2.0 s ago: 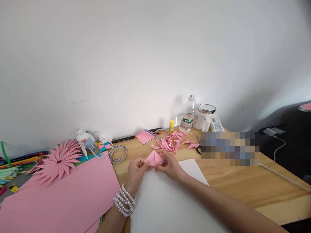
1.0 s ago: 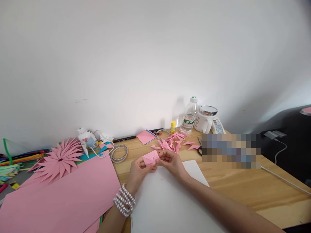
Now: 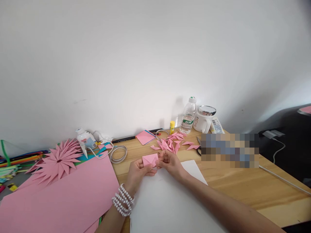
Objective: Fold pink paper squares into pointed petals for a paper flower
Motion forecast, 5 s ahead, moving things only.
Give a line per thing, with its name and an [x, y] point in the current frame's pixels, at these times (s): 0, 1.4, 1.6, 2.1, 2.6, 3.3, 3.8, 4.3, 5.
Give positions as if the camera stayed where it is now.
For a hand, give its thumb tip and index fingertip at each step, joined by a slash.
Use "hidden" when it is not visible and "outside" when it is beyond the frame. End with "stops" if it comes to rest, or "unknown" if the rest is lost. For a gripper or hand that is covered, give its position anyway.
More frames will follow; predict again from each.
small folded pink paper: [151, 161] [154, 163] [154, 163] [153, 165] [151, 164] [153, 168] stops
left hand: [154, 164]/[154, 162] [151, 161]/[154, 164] [152, 160]/[153, 163] [154, 162]/[154, 168] [150, 160]/[153, 162] [151, 160]/[153, 164] [150, 160]/[153, 164] [150, 160]/[151, 159] [150, 159]/[152, 168]
right hand: [156, 163]/[161, 159] [154, 166]/[159, 166] [155, 161]/[160, 163] [157, 161]/[160, 165] [160, 156]/[150, 161] [154, 168]/[151, 165] [156, 168]/[152, 165] [154, 169]/[151, 165] [154, 170]/[151, 164]

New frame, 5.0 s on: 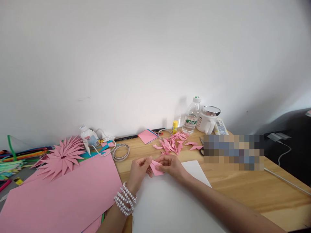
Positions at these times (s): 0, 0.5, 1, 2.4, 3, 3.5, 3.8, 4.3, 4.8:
right hand: [157, 168]/[154, 163] [157, 163]/[157, 165] [157, 162]/[157, 165] [157, 167]/[157, 163] [158, 168]/[155, 165] [157, 173]/[158, 165] stops

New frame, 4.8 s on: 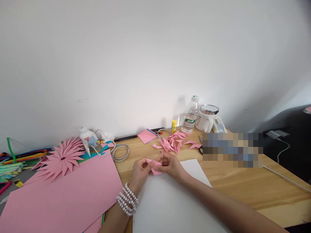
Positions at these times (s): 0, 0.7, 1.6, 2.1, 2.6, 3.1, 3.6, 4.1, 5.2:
small folded pink paper: [155, 166] [153, 166] [157, 172] [161, 177] [158, 173] [153, 167] [151, 162] [154, 162] [155, 166]
left hand: [156, 162]/[157, 165] [154, 160]/[153, 163] [159, 166]/[157, 169] [165, 171]/[160, 176] [161, 166]/[159, 171] [156, 161]/[154, 165] [152, 158]/[152, 161] [156, 161]/[155, 168] [154, 162]/[155, 163]
right hand: [155, 171]/[158, 164] [156, 164]/[158, 164] [156, 165]/[159, 168] [158, 167]/[158, 169] [158, 168]/[153, 164] [157, 165]/[153, 164] [156, 163]/[158, 160] [158, 161]/[157, 158] [157, 162]/[158, 163]

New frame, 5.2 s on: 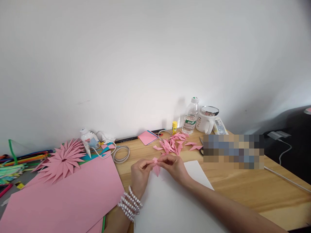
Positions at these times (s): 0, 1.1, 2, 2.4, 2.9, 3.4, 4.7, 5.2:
small folded pink paper: [156, 167] [159, 171] [157, 171] [157, 168] [155, 172] [154, 161] [154, 161] [152, 163]
left hand: [155, 163]/[155, 164] [158, 164]/[156, 168] [158, 164]/[156, 171] [156, 161]/[156, 166] [156, 164]/[154, 170] [155, 162]/[154, 156] [157, 162]/[157, 166] [156, 164]/[156, 164]

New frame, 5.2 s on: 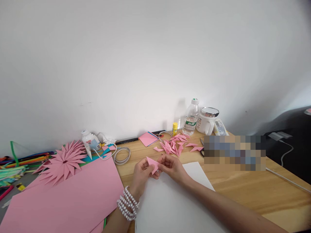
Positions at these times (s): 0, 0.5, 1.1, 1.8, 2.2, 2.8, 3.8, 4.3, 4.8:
left hand: [157, 166]/[157, 165] [154, 167]/[154, 165] [153, 168]/[150, 165] [158, 167]/[156, 164] [160, 165]/[157, 169] [157, 165]/[154, 172] [162, 167]/[159, 169] stops
right hand: [158, 166]/[159, 165] [158, 168]/[156, 168] [157, 170]/[155, 161] [157, 165]/[163, 175] [157, 165]/[161, 171] [156, 167]/[161, 173] [159, 164]/[157, 165] [159, 166]/[157, 162] [159, 165]/[162, 165]

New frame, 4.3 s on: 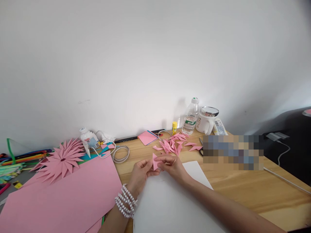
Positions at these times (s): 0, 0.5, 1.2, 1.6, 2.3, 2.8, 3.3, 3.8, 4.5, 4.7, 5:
left hand: [153, 160]/[156, 166] [157, 164]/[158, 167] [157, 165]/[159, 171] [157, 165]/[159, 172] [159, 165]/[160, 170] [158, 165]/[159, 170] [159, 164]/[159, 170] [158, 163]/[157, 169] [157, 165]/[158, 169] [158, 165]/[159, 168] [159, 165]/[161, 167]

